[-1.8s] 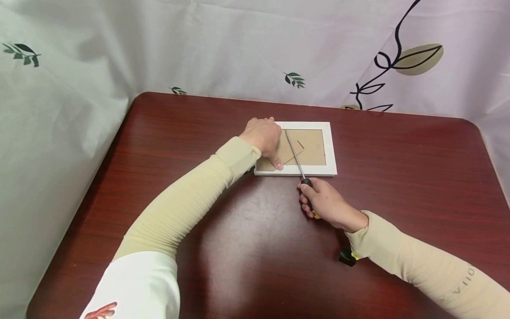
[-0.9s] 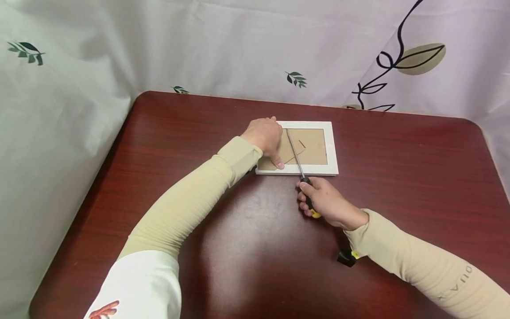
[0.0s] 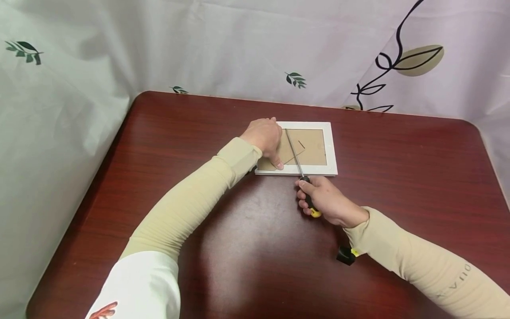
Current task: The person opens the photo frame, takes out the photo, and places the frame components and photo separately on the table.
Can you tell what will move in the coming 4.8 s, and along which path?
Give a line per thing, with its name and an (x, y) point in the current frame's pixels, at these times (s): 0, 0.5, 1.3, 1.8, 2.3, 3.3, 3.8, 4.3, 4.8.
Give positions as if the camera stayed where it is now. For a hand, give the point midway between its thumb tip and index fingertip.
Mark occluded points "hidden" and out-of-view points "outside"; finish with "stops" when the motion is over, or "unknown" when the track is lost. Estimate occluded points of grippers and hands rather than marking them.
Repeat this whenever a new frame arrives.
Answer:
black and yellow screwdriver: (304, 177) (303, 176) (304, 175) (305, 175) (311, 171) (352, 172) (385, 172) (424, 180) (441, 184)
right hand: (295, 187) (295, 187) (295, 185) (296, 184) (304, 183) (350, 180) (386, 178) (428, 186) (446, 191)

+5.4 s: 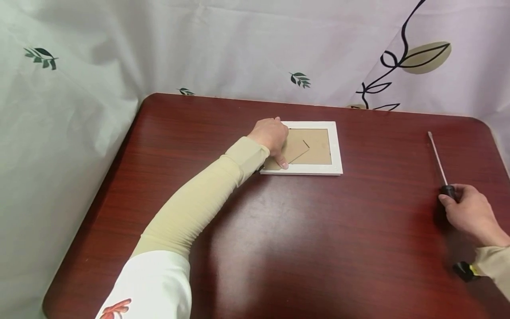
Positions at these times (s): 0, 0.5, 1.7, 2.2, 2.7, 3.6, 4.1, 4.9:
left hand: (279, 154) (280, 154) (277, 131) (276, 136) (274, 137) (268, 147) (269, 148) (273, 156)
right hand: (451, 194) (449, 195) (324, 180) (322, 179) (325, 175) (330, 161) (329, 155) (328, 143)

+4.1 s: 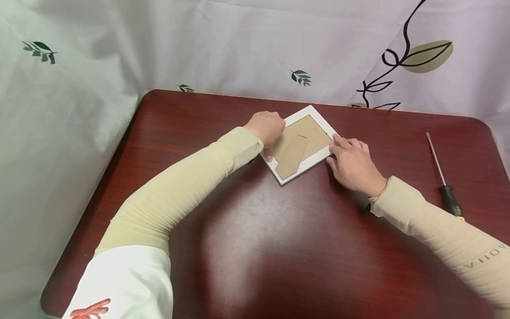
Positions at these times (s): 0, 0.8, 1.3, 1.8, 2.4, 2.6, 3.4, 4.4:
left hand: (269, 146) (273, 153) (275, 158) (281, 162) (289, 167) (293, 168) (280, 168) (276, 177)
right hand: (329, 154) (328, 141) (323, 136) (322, 131) (319, 125) (318, 124) (317, 122) (316, 112)

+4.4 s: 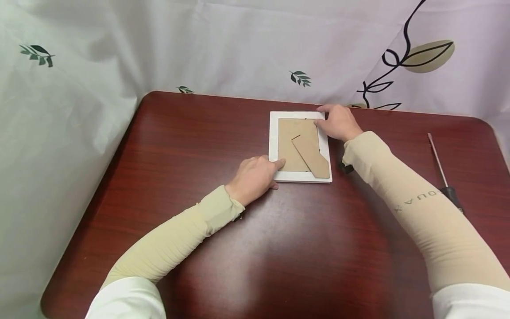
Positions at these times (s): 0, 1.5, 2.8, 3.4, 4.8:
white picture frame: (299, 145) (304, 132) (305, 124) (305, 123) (321, 131)
brown backing board with stand: (299, 145) (307, 133) (312, 130) (311, 130) hidden
left hand: (275, 179) (280, 151) (293, 158) (296, 156) (299, 154)

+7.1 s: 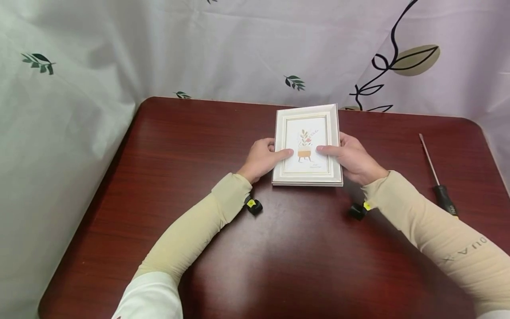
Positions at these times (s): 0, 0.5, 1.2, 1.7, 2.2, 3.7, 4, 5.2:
white picture frame: (307, 145) (307, 147) (306, 148) (306, 149) (303, 145) (219, 136) (211, 137) (211, 138)
left hand: (284, 146) (284, 147) (283, 149) (283, 152) (278, 146) (194, 135) (184, 135) (186, 125)
right hand: (316, 141) (316, 147) (317, 152) (319, 154) (320, 143) (236, 134) (224, 136) (235, 133)

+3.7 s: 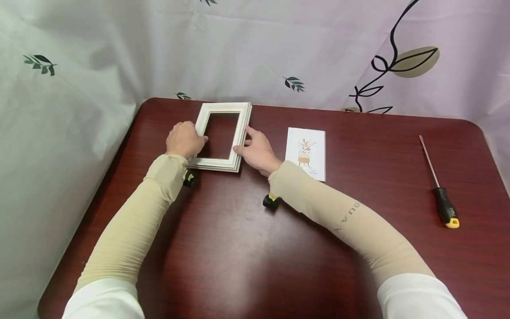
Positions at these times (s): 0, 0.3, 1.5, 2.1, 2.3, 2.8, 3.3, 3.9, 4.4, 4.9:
white picture frame: (219, 136) (211, 138) stops
left hand: (194, 136) (184, 136) (186, 126) (251, 117) (275, 130) (298, 151) (297, 157) stops
right hand: (235, 135) (224, 137) (234, 134) (297, 129) (303, 135) (303, 155) (307, 156) (311, 158) stops

